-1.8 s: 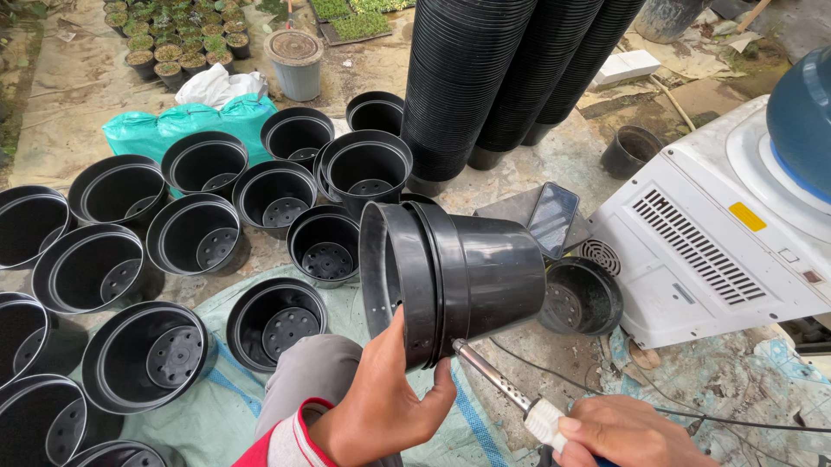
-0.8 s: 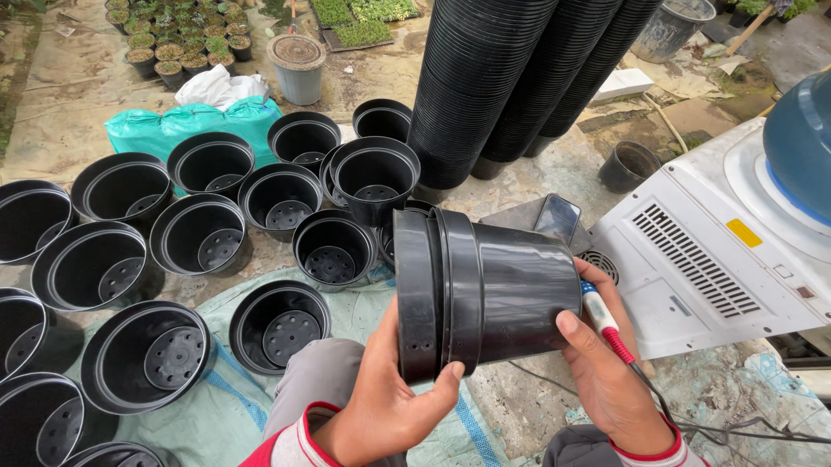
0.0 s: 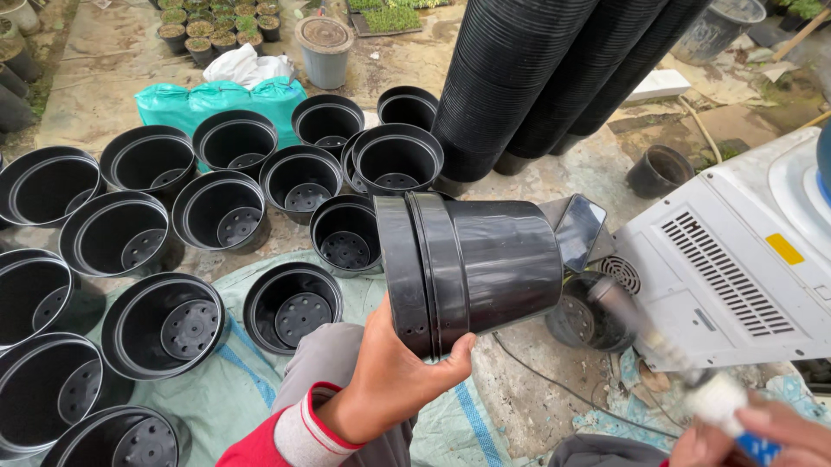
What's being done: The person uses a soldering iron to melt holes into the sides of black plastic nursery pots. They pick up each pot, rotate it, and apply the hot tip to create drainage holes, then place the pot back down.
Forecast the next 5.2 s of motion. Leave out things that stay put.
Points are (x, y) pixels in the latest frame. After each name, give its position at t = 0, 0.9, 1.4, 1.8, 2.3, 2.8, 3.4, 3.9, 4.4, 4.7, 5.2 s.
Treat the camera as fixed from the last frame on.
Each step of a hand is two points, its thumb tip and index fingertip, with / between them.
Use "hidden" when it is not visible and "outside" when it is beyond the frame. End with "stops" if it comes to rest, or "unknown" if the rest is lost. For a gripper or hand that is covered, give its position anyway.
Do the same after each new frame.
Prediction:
soldering iron: (712, 396) (587, 421) (559, 423) (725, 319) (635, 349) (607, 277) (597, 277) (592, 277) (596, 276) (647, 287) (645, 425)
dusty black plastic pot: (403, 276) (417, 284) (407, 285) (415, 283) (443, 286) (418, 302) (423, 306) (423, 307) (422, 310) (400, 294) (402, 287)
black plastic nursery pot: (487, 266) (498, 278) (491, 276) (506, 281) (549, 302) (512, 311) (517, 317) (516, 321) (516, 324) (489, 298) (482, 286)
left hand: (472, 344)/(451, 291) (478, 357)/(469, 302) (478, 357)/(467, 297) (476, 354)/(460, 294) (465, 372)/(471, 289) (444, 315)/(453, 269) (445, 346)/(458, 278) (450, 373)/(465, 297) (444, 374)/(468, 314) (428, 343)/(437, 294) (433, 336)/(440, 295)
right hand: (774, 395)/(721, 339) (647, 444)/(632, 419) (597, 461)/(580, 432) (713, 356)/(690, 313) (609, 350)/(614, 268) (564, 375)/(588, 254) (567, 373)/(573, 255) (562, 386)/(567, 262) (563, 392)/(568, 263) (606, 330)/(634, 265) (672, 454)/(659, 429)

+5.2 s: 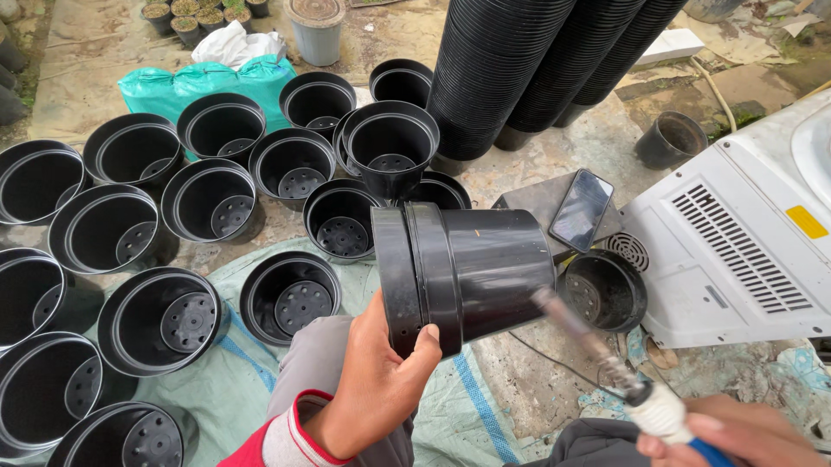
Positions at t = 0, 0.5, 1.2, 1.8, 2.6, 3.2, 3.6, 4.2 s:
soldering iron: (653, 407) (565, 423) (558, 417) (555, 415) (553, 413) (549, 404) (535, 404) (702, 397)
left hand: (431, 329)/(437, 286) (436, 331)/(440, 291) (438, 330)/(442, 286) (439, 330)/(442, 286) (438, 333)/(442, 288) (456, 362)/(442, 281) (451, 357)/(440, 297) (444, 351)/(432, 287)
right hand: (680, 437)/(668, 412) (595, 448)/(599, 412) (579, 419)/(598, 402) (577, 416)/(594, 400) (572, 420)/(590, 402) (563, 409)/(588, 405) (538, 412)/(566, 404) (694, 398)/(699, 360)

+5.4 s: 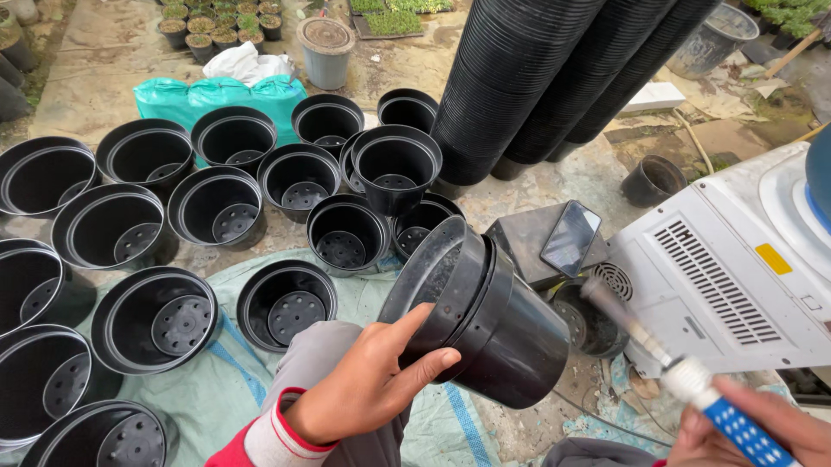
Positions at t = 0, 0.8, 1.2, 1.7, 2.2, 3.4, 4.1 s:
soldering iron: (691, 383) (592, 418) (711, 402) (605, 326) hidden (645, 284) (659, 327)
dusty black plastic pot: (435, 288) (443, 290) (434, 282) (432, 281) (426, 308) (380, 364) (380, 364)
black plastic nursery pot: (506, 331) (507, 340) (502, 323) (522, 313) (695, 290) (161, 268) (157, 320)
left hand: (453, 361)/(442, 315) (462, 376)/(454, 332) (449, 358)/(441, 317) (427, 330)/(438, 294) (412, 313)/(412, 295) (206, 340)/(208, 321) (363, 363)/(374, 326)
right hand: (735, 390)/(691, 368) (674, 451)/(632, 422) (705, 431)/(716, 367) (561, 361)/(594, 288) (763, 327)/(701, 271) (660, 287)/(634, 281) (645, 316)/(630, 313)

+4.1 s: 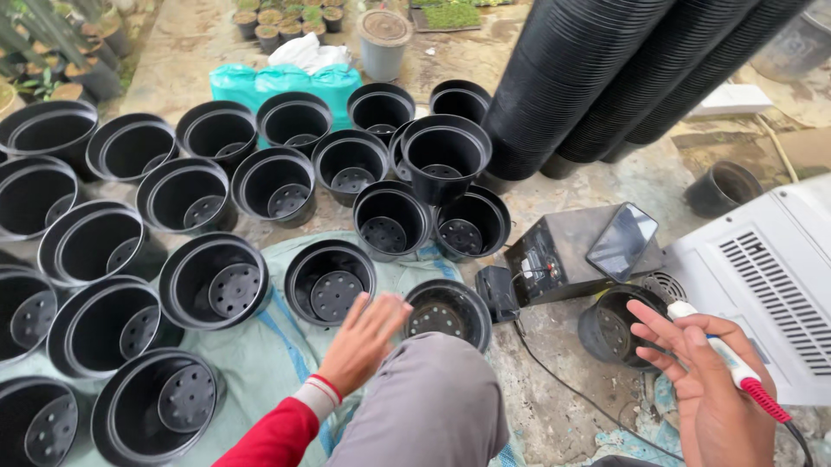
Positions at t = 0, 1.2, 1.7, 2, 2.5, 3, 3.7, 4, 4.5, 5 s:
soldering iron: (712, 340) (736, 351) (733, 349) (730, 356) (714, 354) (719, 347) (735, 354) (731, 344) (732, 350) (653, 307)
dusty black plastic pot: (445, 318) (445, 318) (445, 318) (445, 318) (445, 318) (445, 318) (387, 381) (374, 363) (302, 326) (353, 259)
black plastic nursery pot: (330, 283) (315, 273) (403, 324) (399, 311) (389, 308) (379, 330) (325, 305) (325, 305) (323, 311) (451, 260)
left hand: (394, 345)/(408, 310) (320, 318)/(329, 307) (383, 377)/(396, 355) (400, 351)/(394, 344) (385, 322)/(382, 316) (374, 327)/(369, 325) (377, 435)/(395, 394) (410, 390)/(415, 338) (344, 367)/(353, 318) (407, 301)/(398, 281)
right hand: (696, 326)/(679, 323) (717, 337)/(709, 329) (715, 333)/(703, 330) (709, 343)/(696, 337) (692, 349)/(684, 336) (692, 340)/(687, 332) (706, 343)/(706, 339) (708, 340)/(710, 343) (711, 345)/(708, 339) (609, 336)/(633, 295)

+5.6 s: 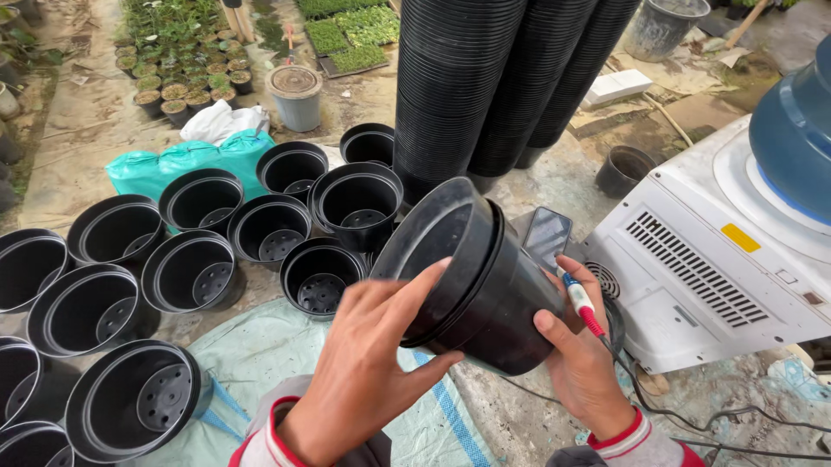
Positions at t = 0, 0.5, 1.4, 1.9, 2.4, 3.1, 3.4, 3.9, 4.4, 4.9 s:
soldering iron: (575, 293) (559, 309) (663, 316) (583, 419) (545, 418) (541, 418) (539, 416) (538, 416) (532, 407) (518, 402)
dusty black plastic pot: (431, 257) (385, 269) (364, 275) (390, 296) (397, 297) (395, 295) (396, 294) (395, 294) stops
black plastic nursery pot: (500, 301) (472, 297) (434, 302) (451, 341) (457, 345) (459, 343) (460, 342) (458, 341) (454, 343) (452, 344)
left hand: (451, 357)/(437, 266) (420, 351)/(382, 273) (411, 344)/(374, 254) (417, 376)/(410, 268) (422, 378)/(426, 275) (423, 377)/(419, 271) (423, 378)/(421, 272) (423, 376)/(421, 270) (422, 374)/(423, 273) (421, 374)/(424, 277)
right hand: (546, 307)/(560, 261) (509, 362)/(548, 277) (700, 327)/(679, 315) (630, 437)/(623, 428) (573, 425)/(580, 418) (564, 422)/(574, 413) (561, 424)/(570, 415) (560, 424)/(569, 416) (552, 412)/(560, 401) (532, 418)/(546, 399)

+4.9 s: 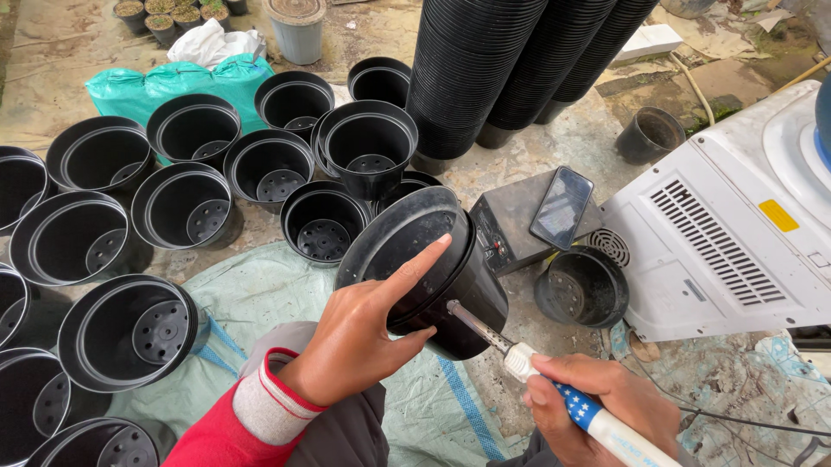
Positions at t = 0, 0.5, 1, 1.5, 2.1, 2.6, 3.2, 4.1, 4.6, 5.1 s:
soldering iron: (526, 365) (520, 367) (670, 294) (607, 313) (594, 274) (579, 272) (571, 270) (697, 309) (567, 379) (573, 270)
dusty black plastic pot: (403, 250) (403, 248) (415, 234) (428, 228) (416, 235) (407, 247) (394, 251) (382, 241) (392, 246) (391, 243)
black plastic nursery pot: (465, 304) (468, 301) (482, 279) (507, 284) (504, 275) (489, 278) (477, 285) (455, 277) (459, 291) (479, 269)
left hand: (429, 330)/(441, 232) (431, 331)/(443, 233) (435, 327)/(422, 216) (434, 343)/(407, 238) (389, 335)/(403, 209) (410, 314)/(424, 243) (395, 295)/(409, 248) (407, 301)/(394, 260) (418, 306)/(408, 262) (412, 316)/(398, 241)
right hand: (540, 382)/(555, 364) (537, 389)/(555, 374) (703, 326)/(699, 322) (594, 303)/(558, 260) (542, 320)/(575, 244) (527, 320)/(559, 247) (487, 362)/(550, 257) (663, 349)/(679, 312) (597, 404)/(597, 370) (503, 345)/(578, 252)

